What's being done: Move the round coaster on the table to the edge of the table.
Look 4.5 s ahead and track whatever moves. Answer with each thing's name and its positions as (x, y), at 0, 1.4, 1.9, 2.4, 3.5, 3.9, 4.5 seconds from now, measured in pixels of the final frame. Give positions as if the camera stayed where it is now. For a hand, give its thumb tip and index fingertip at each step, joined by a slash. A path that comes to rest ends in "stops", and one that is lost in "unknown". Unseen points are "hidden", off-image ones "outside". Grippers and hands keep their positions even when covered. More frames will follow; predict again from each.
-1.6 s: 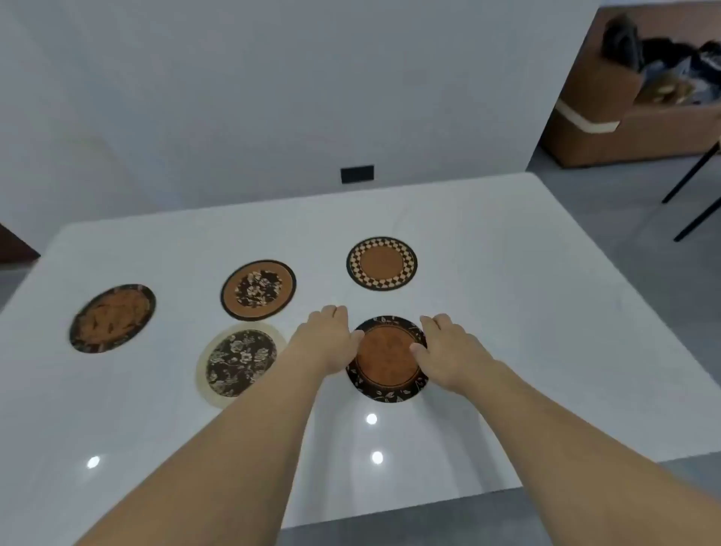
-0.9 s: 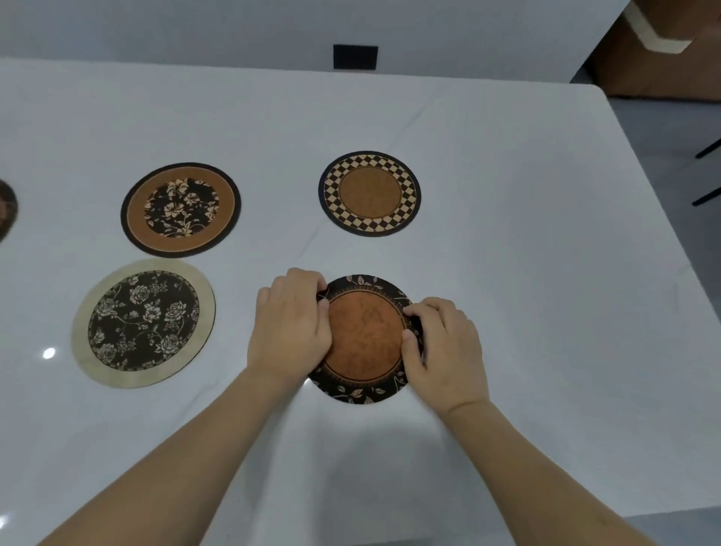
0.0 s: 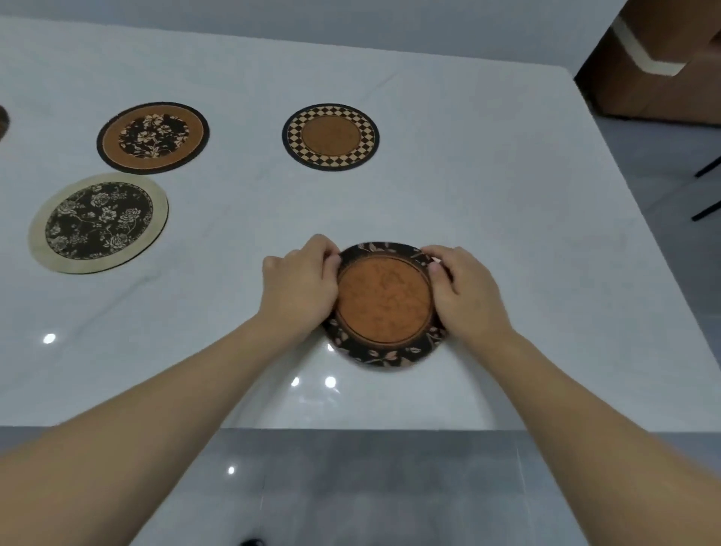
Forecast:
brown coaster with black leaf-patterned rim: (384, 303) (445, 357) stops
cream-rimmed dark floral coaster: (99, 222) (99, 222) (99, 222) (99, 222) (84, 250) (62, 312) (16, 344)
left hand: (329, 248)/(335, 253) (395, 304)/(400, 302) (394, 307)/(399, 295) (359, 272)/(365, 254) (28, 222)/(20, 234) outside outside
right hand: (433, 262)/(419, 251) (505, 324)/(484, 307) (500, 326)/(485, 303) (470, 300)/(461, 272) (132, 275)/(121, 279) (108, 344)/(102, 359) (55, 364)/(68, 369)

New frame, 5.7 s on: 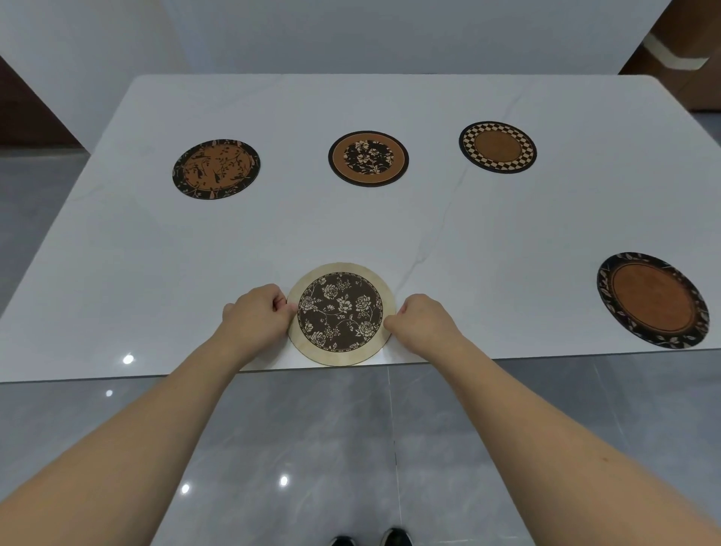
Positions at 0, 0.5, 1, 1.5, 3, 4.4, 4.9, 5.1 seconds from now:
orange coaster with bird and branch pattern: (216, 169) (216, 169) (216, 169) (216, 169) (216, 169) (207, 156) (185, 163) (171, 163)
left hand: (294, 298)/(282, 312) (294, 298)/(294, 294) (246, 237)/(231, 209) outside outside (217, 139)/(235, 135) (218, 141)/(215, 145) (213, 142)/(210, 146)
right hand: (391, 320)/(402, 324) (394, 321)/(400, 322) (357, 246)/(374, 213) outside outside (216, 179)/(242, 190) (220, 179)/(241, 184) (212, 181)/(224, 186)

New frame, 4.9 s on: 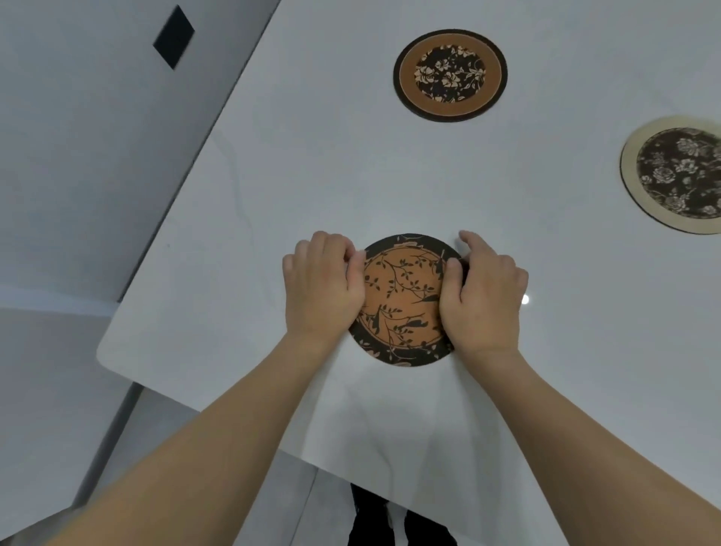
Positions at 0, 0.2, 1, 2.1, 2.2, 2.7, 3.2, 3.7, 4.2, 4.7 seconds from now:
orange coaster with bird and branch pattern: (407, 298) (404, 313) (401, 413) (402, 412) (402, 412) (403, 411) (416, 428) stops
left hand: (353, 251)/(349, 259) (356, 256)/(348, 267) (356, 350)/(346, 358) (356, 350)/(346, 356) (356, 351)/(347, 357) (354, 347)/(346, 351) outside unknown
right hand: (457, 256)/(457, 237) (459, 266)/(446, 261) (459, 384)/(452, 368) (455, 380)/(453, 366) (455, 380)/(453, 366) (454, 384)/(459, 376) outside unknown

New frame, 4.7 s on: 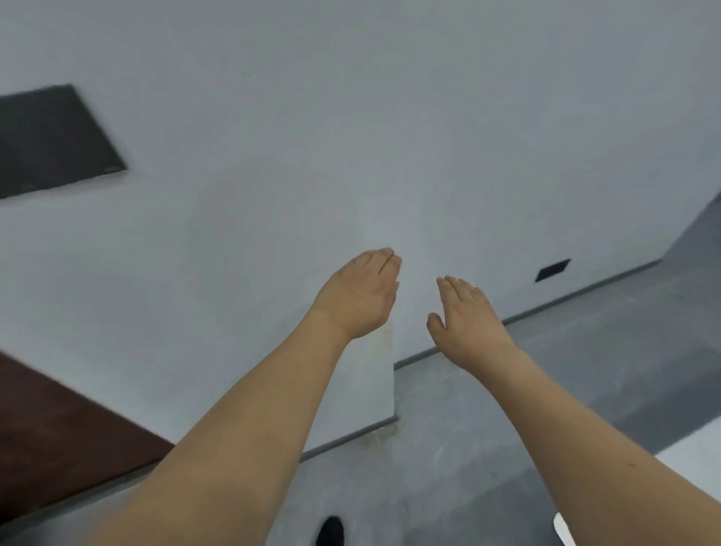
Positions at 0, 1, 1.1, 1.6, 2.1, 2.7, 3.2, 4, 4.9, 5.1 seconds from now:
left hand: (391, 280)/(388, 260) (661, 295)/(661, 290) (698, 299)/(706, 291) outside outside outside outside outside outside outside
right hand: (434, 310)/(444, 276) (719, 403)/outside outside outside outside outside outside outside outside outside

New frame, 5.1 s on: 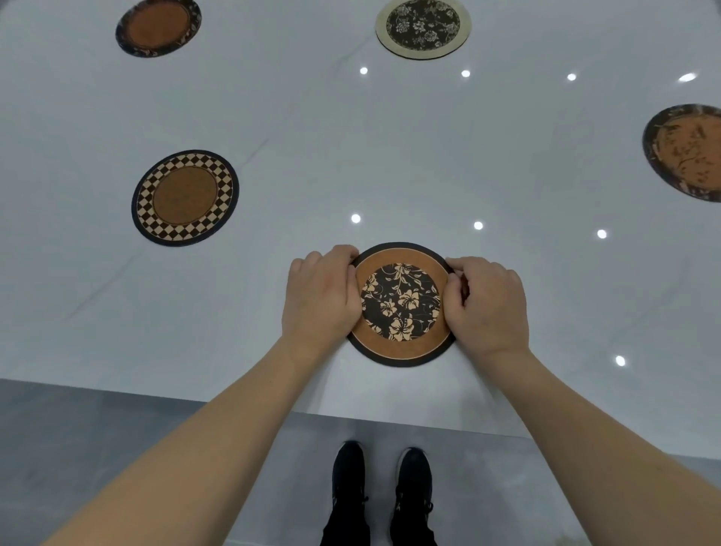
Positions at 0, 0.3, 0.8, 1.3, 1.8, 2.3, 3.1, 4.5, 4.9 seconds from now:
orange-ringed coaster with black floral center: (401, 303) (405, 322) (410, 354) (410, 355) (410, 355) (411, 354) (397, 333) stops
left hand: (347, 265)/(352, 260) (350, 280)/(356, 277) (359, 297)/(361, 302) (360, 295)/(360, 302) (370, 299)/(361, 303) (370, 294)/(361, 298) (167, 227)/(151, 183) (161, 184)/(164, 158) (153, 174)/(162, 150)
right hand: (455, 274)/(447, 265) (453, 281)/(460, 295) (454, 279)/(473, 307) (456, 277)/(472, 306) (452, 274)/(470, 307) (457, 277)/(470, 308) (254, 241)/(270, 215) (230, 193)/(230, 183) (227, 191)/(233, 179)

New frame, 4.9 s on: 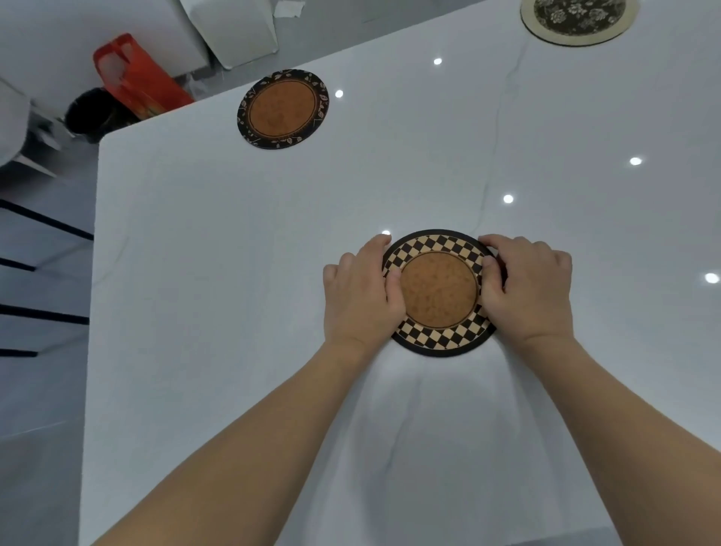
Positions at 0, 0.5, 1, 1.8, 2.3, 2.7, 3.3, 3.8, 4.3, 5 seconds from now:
brown coaster with checkered rim: (438, 290) (438, 297) (405, 411) (381, 470) (377, 474) (372, 476) (368, 477) stops
left hand: (392, 269)/(387, 239) (388, 260)/(395, 244) (356, 355)/(362, 346) (327, 419)/(336, 406) (312, 430)/(309, 432) (312, 433)/(302, 429) (297, 432)/(296, 433) (297, 433)/(297, 434) (297, 436)/(296, 437) (292, 434)/(292, 433)
right hand: (491, 259)/(480, 242) (484, 256)/(480, 250) (461, 376)/(456, 368) (437, 419)/(437, 419) (429, 427)/(426, 421) (425, 429)/(422, 423) (423, 429)/(418, 422) (420, 428)/(418, 424) stops

